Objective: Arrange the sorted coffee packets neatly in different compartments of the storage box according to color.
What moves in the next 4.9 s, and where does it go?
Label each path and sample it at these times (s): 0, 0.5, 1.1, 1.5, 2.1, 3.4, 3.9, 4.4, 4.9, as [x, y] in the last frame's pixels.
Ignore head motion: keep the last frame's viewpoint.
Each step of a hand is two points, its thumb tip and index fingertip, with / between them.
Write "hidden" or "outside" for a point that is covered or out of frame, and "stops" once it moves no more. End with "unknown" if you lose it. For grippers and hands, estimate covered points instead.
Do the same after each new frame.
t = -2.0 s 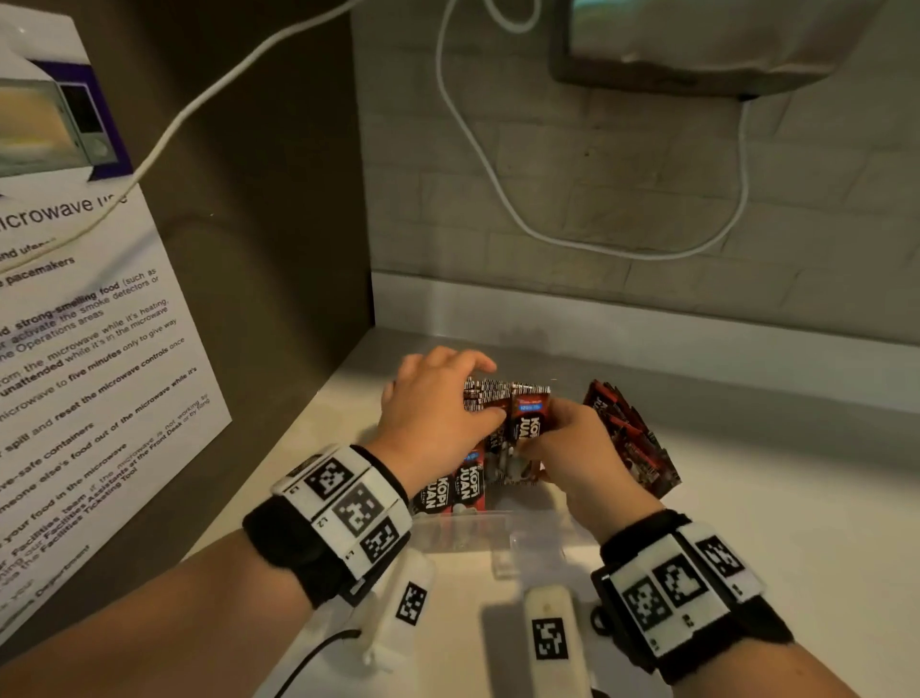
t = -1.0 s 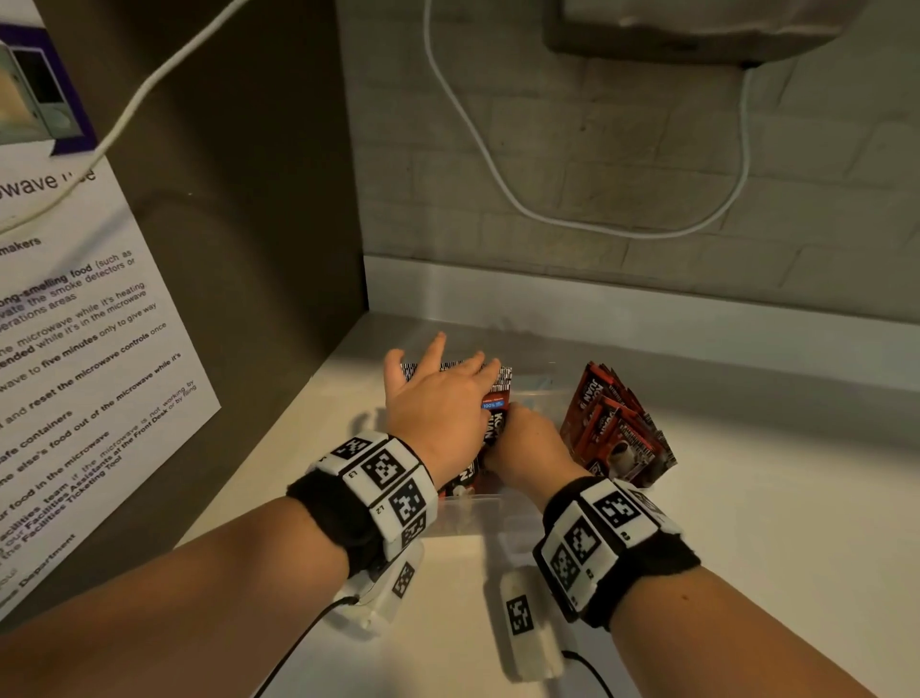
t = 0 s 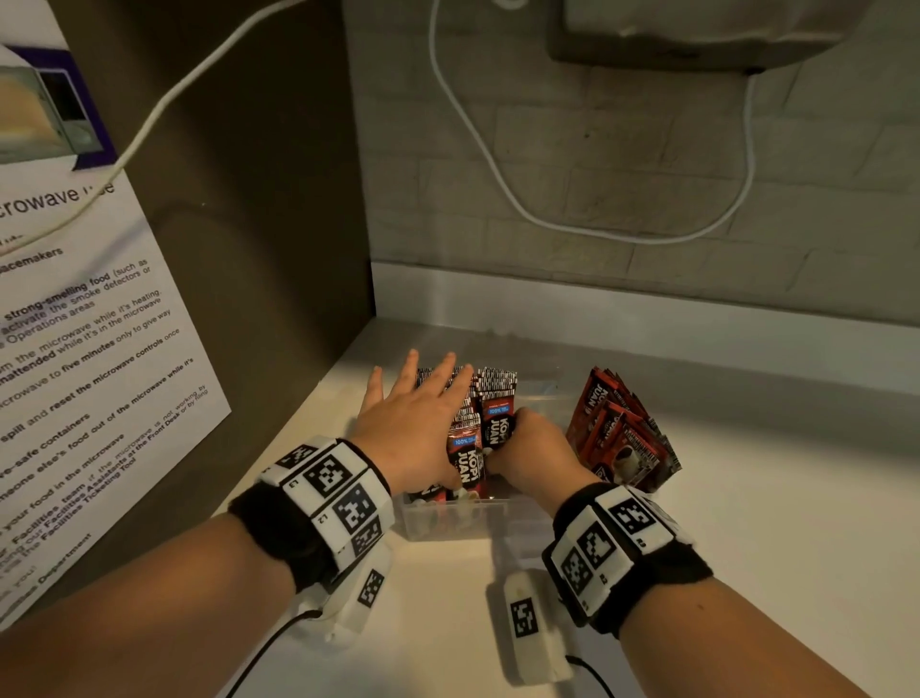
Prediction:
bunch of red Kopi Juan coffee packets: [612, 426] [612, 426] [631, 424] [627, 430] [619, 433] [576, 370] [497, 342] [488, 338] [396, 355]
left hand: [469, 476]/[470, 353] [535, 436]/[521, 323] [672, 504]/[593, 387] [648, 486]/[599, 408] [610, 439]/[608, 410] [591, 378]/[589, 343] [551, 308]/[517, 318] [526, 309]/[443, 272] [401, 307]/[372, 293]
right hand: [482, 456]/[499, 431] [530, 384]/[544, 354] [626, 343]/[606, 333] [616, 363]/[587, 367] [619, 471]/[575, 389] [616, 389]/[623, 302] [495, 438]/[505, 330] [495, 385]/[515, 343] [538, 420]/[542, 429]

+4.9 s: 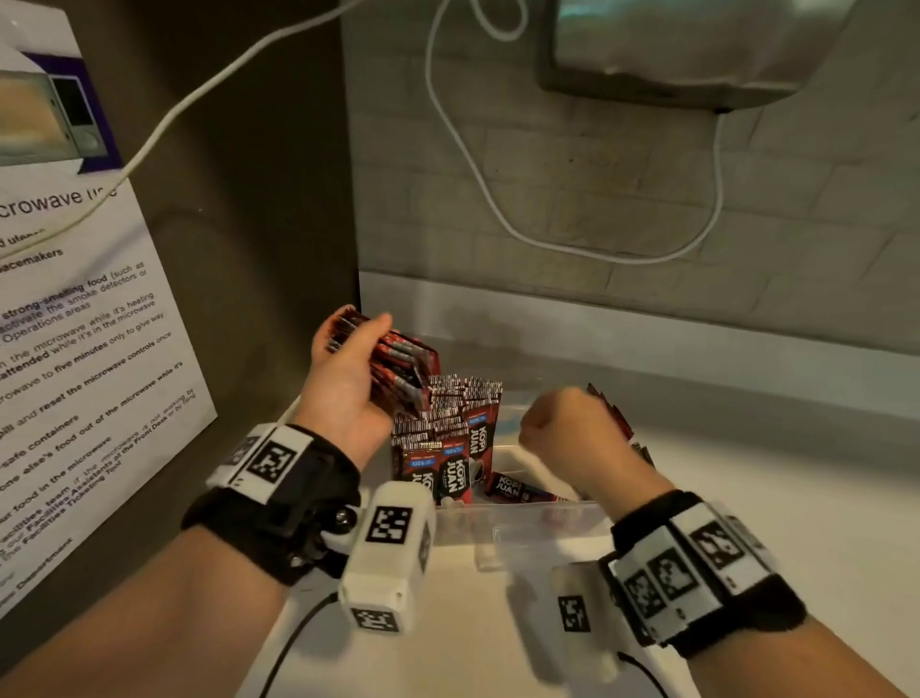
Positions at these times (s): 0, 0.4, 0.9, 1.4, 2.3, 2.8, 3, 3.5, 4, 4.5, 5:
bunch of red Kopi Juan coffee packets: [388, 363] [383, 380] [395, 390] [413, 412] [404, 417] [403, 410] [436, 434] [451, 433] [381, 383] [387, 399] [417, 390]
red Kopi Juan coffee packet: [515, 489] [499, 488] [532, 461] [516, 396] [486, 448] [486, 448] hidden hidden hidden hidden hidden
red Kopi Juan coffee packet: hidden hidden hidden hidden hidden [531, 468] [528, 433] [516, 376] [488, 461] [481, 451] [477, 458]
left hand: [394, 317]/[365, 302] [392, 339]/[366, 314] [404, 343]/[390, 308] [445, 345]/[431, 331] [426, 370]/[411, 331] [447, 372]/[442, 353] [486, 409]/[499, 392] [500, 415]/[520, 394] [408, 334]/[410, 328] [417, 347]/[418, 345] [455, 343]/[432, 307]
right hand: [523, 428]/[526, 438] [519, 465]/[518, 455] [549, 453]/[545, 453] [540, 396]/[524, 401] [517, 483]/[531, 491] [545, 458]/[530, 455] [540, 425]/[522, 418] [531, 379]/[545, 369] [505, 458]/[505, 454] [491, 446]/[501, 429] [425, 399]/[457, 389]

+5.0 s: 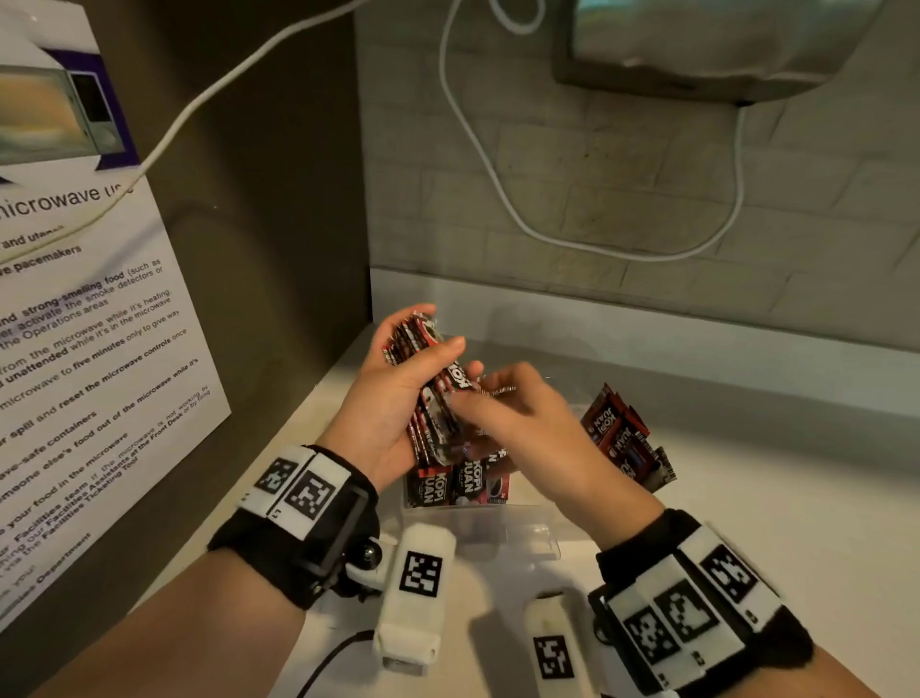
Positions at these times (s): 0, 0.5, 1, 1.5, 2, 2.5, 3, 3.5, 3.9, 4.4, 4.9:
bunch of red Kopi Juan coffee packets: [431, 389] [472, 350] [448, 355] [428, 359] [399, 362] [412, 378] [452, 386] [386, 353] [379, 346] [382, 348] [392, 356]
red Kopi Juan coffee packet: hidden hidden [478, 337] [566, 338] [522, 448] [502, 458] [503, 474] [503, 474] hidden hidden hidden
red Kopi Juan coffee packet: hidden hidden hidden [452, 355] [426, 358] [439, 375] [489, 386] [540, 386] [505, 468] stops
left hand: [470, 342]/[447, 305] [473, 326]/[443, 283] [474, 325]/[495, 330] [463, 349]/[476, 341] [430, 347]/[441, 339] [442, 364]/[446, 357] [492, 377]/[496, 369] [422, 340]/[432, 347] [414, 328]/[420, 327] [418, 330]/[425, 328] [430, 338]/[439, 340]
right hand: [440, 399]/[472, 388] [451, 418]/[464, 379] [474, 353]/[488, 364] [552, 348]/[569, 332] [527, 441]/[540, 430] [505, 454]/[524, 446] [490, 375]/[504, 379] [550, 383]/[558, 386] [509, 481]/[515, 469] [496, 499]/[505, 477] [490, 502]/[499, 475]

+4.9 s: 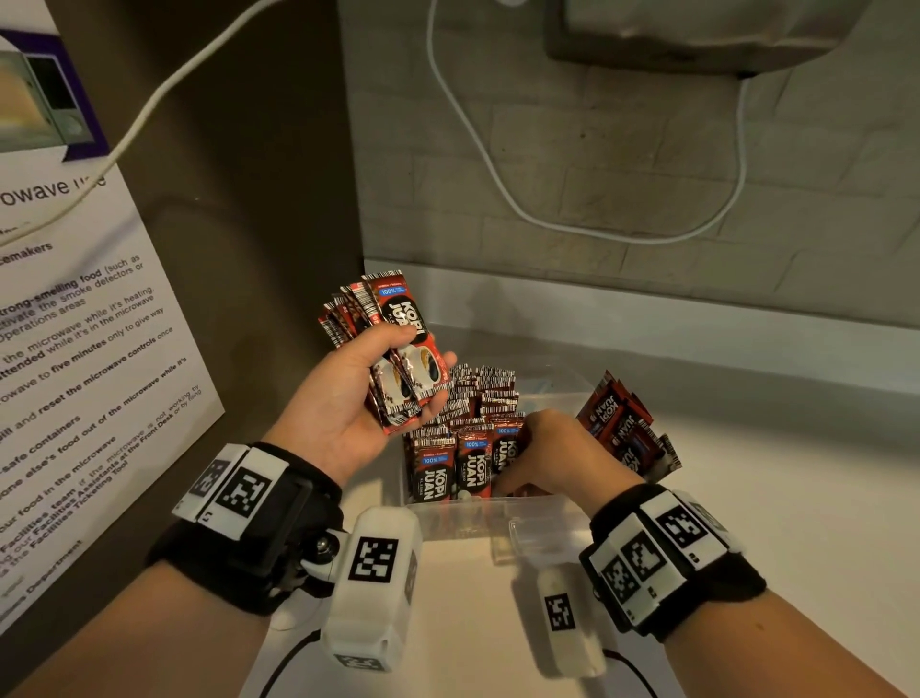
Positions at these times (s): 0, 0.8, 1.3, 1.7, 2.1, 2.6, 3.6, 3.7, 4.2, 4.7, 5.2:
bunch of red Kopi Juan coffee packets: [387, 350] [407, 347] [408, 351] [401, 348] [402, 355] [459, 375] [381, 360] [388, 360] [449, 377] [434, 366] [426, 362]
red Kopi Juan coffee packet: [410, 332] [431, 332] [432, 334] [421, 329] [424, 339] [499, 363] [506, 460] stops
red Kopi Juan coffee packet: hidden hidden hidden hidden hidden hidden [397, 346] [406, 346] [477, 371] [537, 320] [495, 364]
left hand: [425, 329]/[435, 331] [443, 329]/[452, 335] [445, 331]/[454, 338] [436, 326]/[444, 332] [440, 337]/[448, 340] [510, 368]/[508, 351] [415, 312]/[428, 335] [427, 322]/[438, 340] [490, 374]/[492, 358] [469, 332]/[475, 337] [488, 356]/[463, 334]
right hand: [492, 495]/[500, 467] [491, 489]/[492, 441] [493, 492]/[491, 444] [485, 492]/[489, 450] [491, 485]/[517, 437] [511, 352]/[511, 350] [520, 472]/[525, 459] [522, 471]/[526, 461] [498, 349]/[509, 366] [526, 344]/[537, 319] [511, 374]/[515, 354]

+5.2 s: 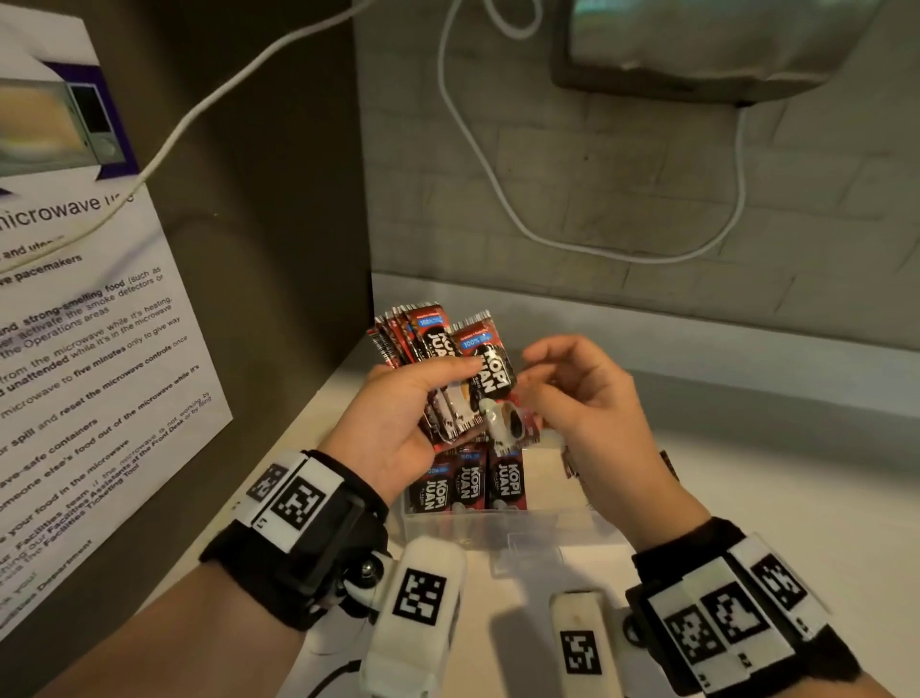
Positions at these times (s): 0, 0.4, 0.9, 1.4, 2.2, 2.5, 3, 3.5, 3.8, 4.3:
bunch of red Kopi Juan coffee packets: [430, 374] [441, 382] [379, 349] [408, 367] [479, 396] [478, 381] [412, 365] [397, 372] [407, 374] [411, 375]
red Kopi Juan coffee packet: [496, 377] [507, 393] [513, 468] [507, 473] stops
red Kopi Juan coffee packet: [446, 364] [459, 371] [396, 342] [427, 359] [509, 391] [517, 382] [559, 379] [529, 415] stops
left hand: [490, 370]/[466, 348] [491, 368]/[483, 360] [417, 314]/[416, 325] [452, 336]/[451, 348] [522, 356]/[526, 377] [517, 391]/[515, 373] [452, 342]/[455, 356] [437, 348]/[440, 362] [447, 350]/[446, 359] [450, 351]/[452, 364]
right hand: [512, 387]/[515, 368] [503, 429]/[523, 411] [528, 505]/[530, 489] [516, 504]/[529, 480] [507, 408]/[517, 367] [522, 338]/[523, 328] [582, 351]/[561, 351] [548, 388]/[526, 384] [540, 382]/[522, 382] [537, 380]/[526, 385]

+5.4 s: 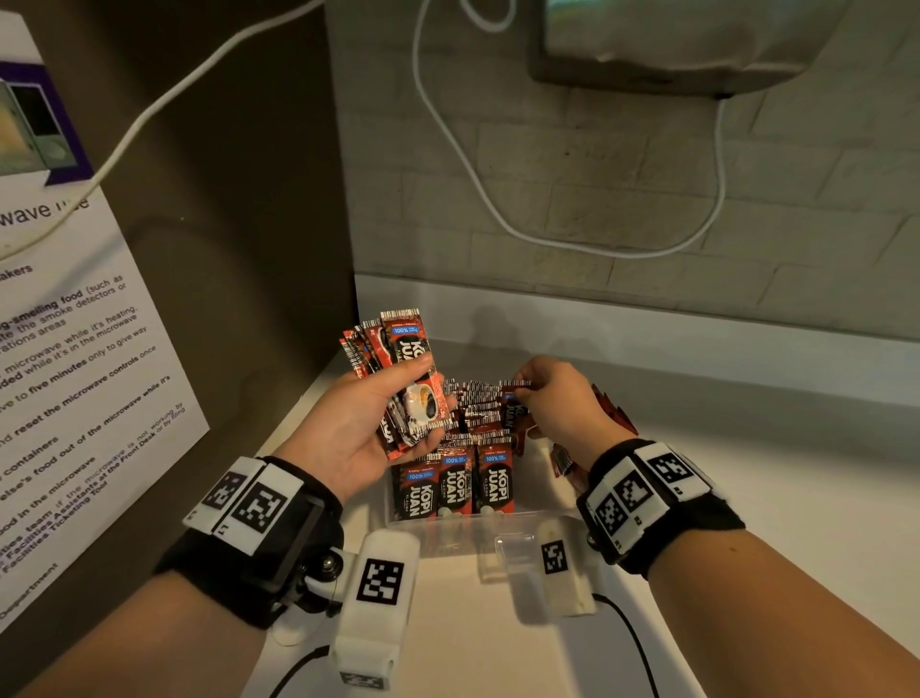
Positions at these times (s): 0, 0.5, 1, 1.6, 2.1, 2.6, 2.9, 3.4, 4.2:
bunch of red Kopi Juan coffee packets: [398, 381] [416, 384] [476, 392] [423, 368] [419, 366] [428, 373] [465, 383] [438, 359] [416, 346]
red Kopi Juan coffee packet: [415, 371] [432, 373] [512, 386] [535, 387] [517, 413] stops
red Kopi Juan coffee packet: hidden hidden [477, 382] [435, 358] [434, 359] [443, 365] [494, 374] [515, 318] [544, 416]
left hand: [438, 357]/[438, 366] [457, 361]/[457, 372] [515, 399]/[515, 384] [452, 353]/[463, 332] [447, 353]/[458, 334] [456, 362]/[468, 340] [504, 386]/[503, 369] [474, 345]/[478, 349] [452, 332]/[452, 338]
right hand: [516, 386]/[512, 385] [523, 370]/[529, 349] [516, 334]/[516, 315] [545, 354]/[540, 351] [518, 394]/[519, 389] [520, 372]/[525, 360] [506, 363]/[511, 362] [512, 360]/[533, 357] [551, 411]/[549, 405]

